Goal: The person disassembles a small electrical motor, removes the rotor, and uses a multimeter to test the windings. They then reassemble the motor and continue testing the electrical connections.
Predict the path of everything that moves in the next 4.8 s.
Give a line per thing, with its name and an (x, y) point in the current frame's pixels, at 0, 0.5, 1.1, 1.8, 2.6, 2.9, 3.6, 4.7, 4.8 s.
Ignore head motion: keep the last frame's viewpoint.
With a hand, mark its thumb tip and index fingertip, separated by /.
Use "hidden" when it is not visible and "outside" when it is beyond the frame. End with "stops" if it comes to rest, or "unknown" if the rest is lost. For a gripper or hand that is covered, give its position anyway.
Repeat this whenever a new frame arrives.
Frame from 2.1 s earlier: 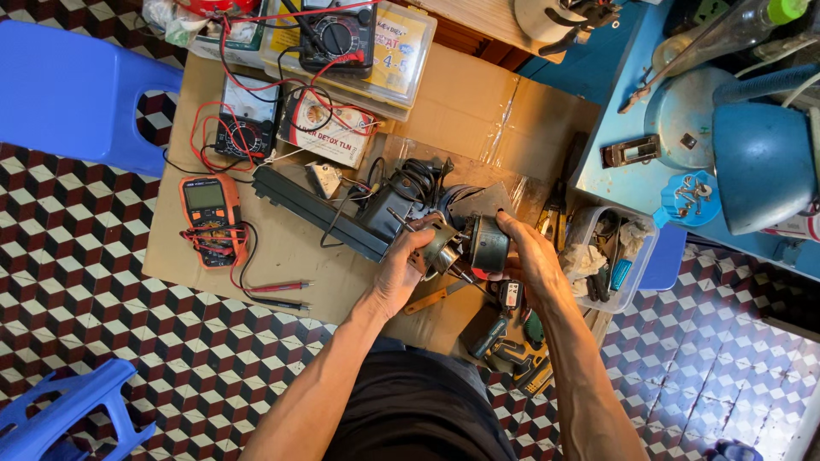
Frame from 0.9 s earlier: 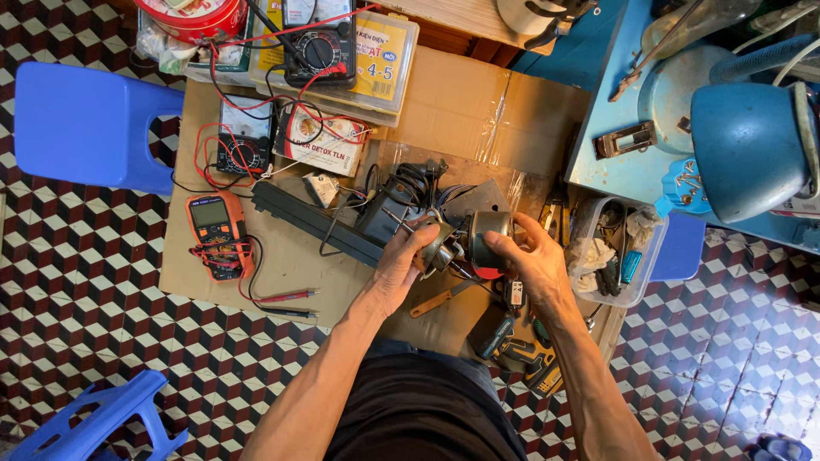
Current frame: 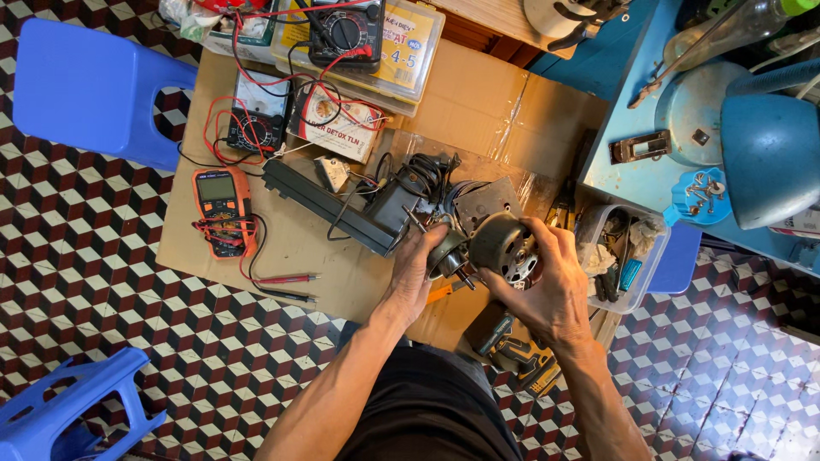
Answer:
motor front housing with rotor shaft: (446, 254) (445, 266) (451, 262) (448, 256) (440, 253) (440, 255) (448, 257) (462, 262) (467, 262)
motor rear housing with stator: (504, 248) (508, 251) (522, 275) (491, 284) (487, 277) (482, 282) (498, 291) (506, 296) (509, 293)
left hand: (439, 231)/(445, 224) (428, 233)/(459, 250) (438, 232)/(447, 242) (433, 234)/(434, 236) (417, 238)/(430, 233) (417, 243)/(436, 234) (426, 247)/(436, 245) (435, 230)/(475, 239) (437, 231)/(478, 240)
right hand: (486, 274)/(530, 215) (496, 280)/(527, 220) (528, 269)/(532, 257) (511, 273)/(489, 275) (490, 278)/(507, 257) (481, 291)/(508, 264) (485, 309)/(529, 280) (482, 311)/(540, 276) (483, 309)/(541, 273)

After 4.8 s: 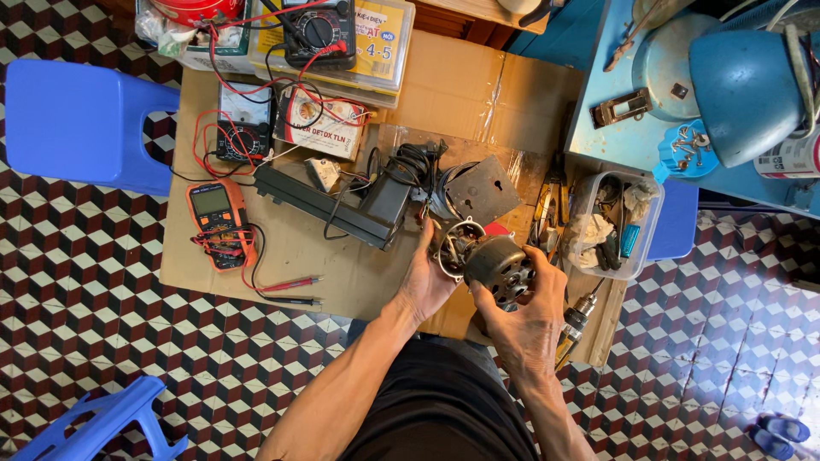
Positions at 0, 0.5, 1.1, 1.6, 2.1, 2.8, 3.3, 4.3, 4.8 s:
motor front housing with rotor shaft: (457, 247) (462, 241) (462, 240) (450, 239) (460, 250) (463, 247) (472, 249) (485, 247) (483, 240)
motor rear housing with stator: (500, 270) (507, 264) (501, 261) (496, 260) (499, 267) (506, 263) (515, 255) (532, 259) (529, 250)
left hand: (425, 219)/(467, 225) (431, 222)/(463, 226) (429, 218)/(472, 222) (422, 215)/(466, 221) (438, 220)/(482, 231) (440, 225)/(487, 234) (450, 225)/(494, 237) (464, 221)/(477, 229) (464, 219)/(478, 233)
right hand: (476, 288)/(529, 248) (500, 271)/(539, 250) (481, 272)/(537, 248) (468, 274)/(528, 242) (473, 280)/(533, 245) (478, 273)/(542, 243) (488, 264)/(553, 235) (553, 242)/(546, 249) (549, 240)/(542, 243)

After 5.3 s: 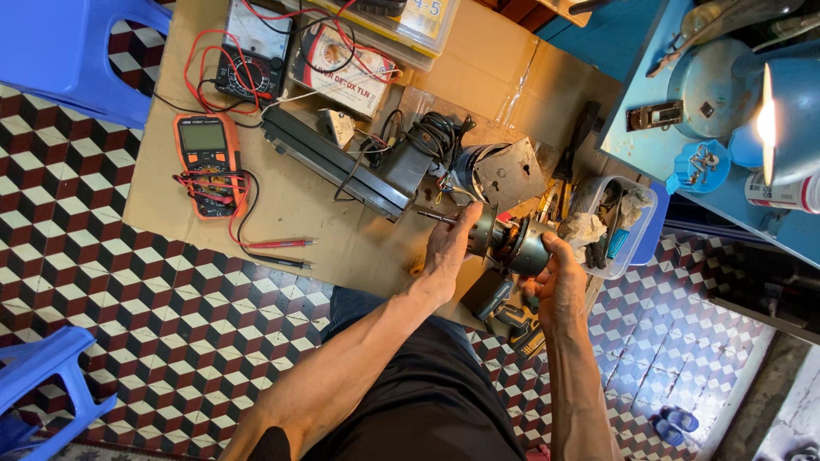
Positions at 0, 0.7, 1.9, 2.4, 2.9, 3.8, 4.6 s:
motor front housing with rotor shaft: (479, 230) (468, 231) (422, 226) (424, 236) (424, 239) (432, 236) (437, 228)
motor rear housing with stator: (527, 247) (509, 243) (419, 259) (426, 268) (426, 268) (442, 262) (452, 258)
left hand: (474, 209)/(473, 219) (461, 208)/(467, 220) (411, 204)/(439, 225) (423, 211)/(437, 232) (423, 214)/(433, 230) (421, 216)/(437, 229) (425, 213)/(439, 220)
right hand: (551, 237)/(533, 246) (530, 234)/(518, 233) (463, 208)/(457, 220) (444, 203)/(436, 212) (451, 201)/(443, 215) (419, 284)/(470, 253) (444, 267)/(473, 252)

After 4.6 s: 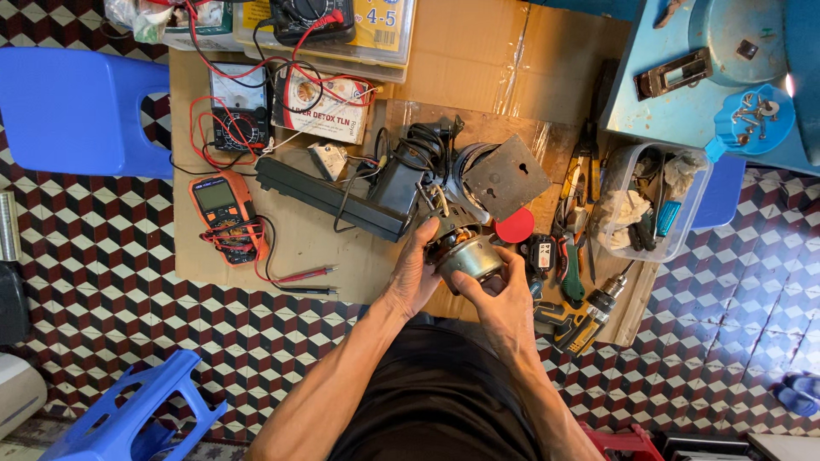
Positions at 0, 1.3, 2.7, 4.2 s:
motor front housing with rotor shaft: (450, 233) (464, 237) (462, 242) (412, 202)
motor rear housing with stator: (470, 262) (496, 261) (496, 253) (432, 235)
left hand: (430, 221)/(454, 222) (466, 225)/(471, 210) (465, 226)/(471, 222) (388, 203)/(431, 203)
right hand: (459, 277)/(496, 251) (505, 261)/(503, 244) (502, 249)/(502, 238) (400, 265)/(465, 203)

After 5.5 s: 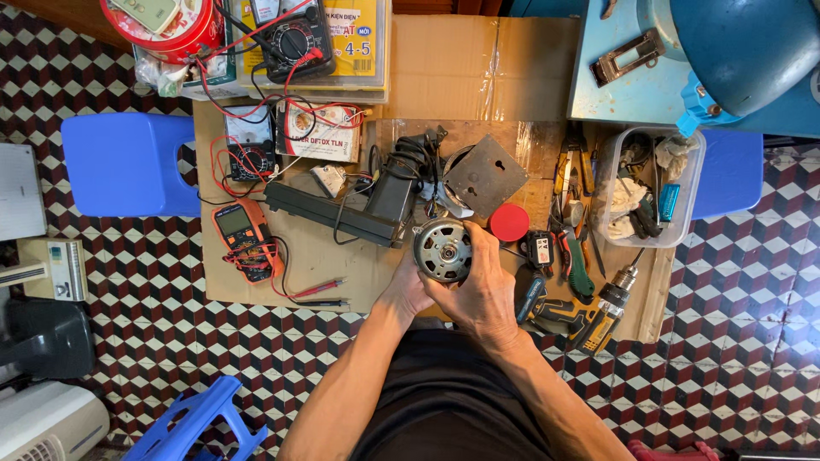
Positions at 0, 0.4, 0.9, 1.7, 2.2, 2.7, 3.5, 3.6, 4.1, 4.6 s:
motor front housing with rotor shaft: hidden hidden (441, 243) (448, 243) (466, 253) (471, 256) (466, 252) (466, 251) (464, 255) (466, 248)
motor rear housing with stator: (443, 250) (449, 252) (468, 250) (481, 256) (498, 266) (500, 265) (497, 264) stops
left hand: (430, 220)/(459, 226) (429, 220)/(461, 222) (442, 226)/(462, 224) (428, 224)/(445, 225) (426, 232)/(448, 239) (432, 238)/(450, 238) (494, 272)/(455, 226) (492, 271)/(456, 227) (481, 273)/(455, 226) (478, 268)/(453, 218)
right hand: (424, 272)/(471, 218) (430, 275)/(477, 221) (447, 274)/(497, 220) (459, 280)/(507, 231) (515, 246)/(495, 241) (515, 240)/(499, 239) (512, 239)/(488, 238) (513, 241)/(489, 237) (511, 236)/(483, 243) (512, 234)/(482, 235)

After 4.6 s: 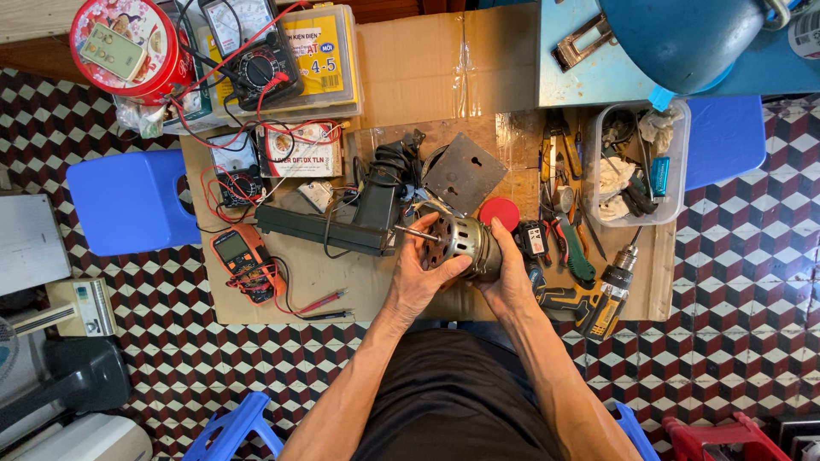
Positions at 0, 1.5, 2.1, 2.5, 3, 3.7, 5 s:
motor front housing with rotor shaft: (454, 243) (455, 243) (443, 247) (440, 250) (429, 247) stops
motor rear housing with stator: (484, 252) (482, 253) (471, 251) (468, 252) (456, 255) stops
left hand: (466, 262)/(439, 214) (410, 224)/(420, 219) (408, 237)/(414, 230) (435, 249)/(436, 227) (412, 224)/(433, 224) (417, 234)/(433, 217) (429, 234)/(439, 219)
right hand: (500, 223)/(471, 227) (495, 219)/(473, 223) (481, 225)/(468, 221) (476, 229)/(465, 227) (438, 276)/(466, 230) (427, 285)/(466, 236) (430, 282)/(467, 233)

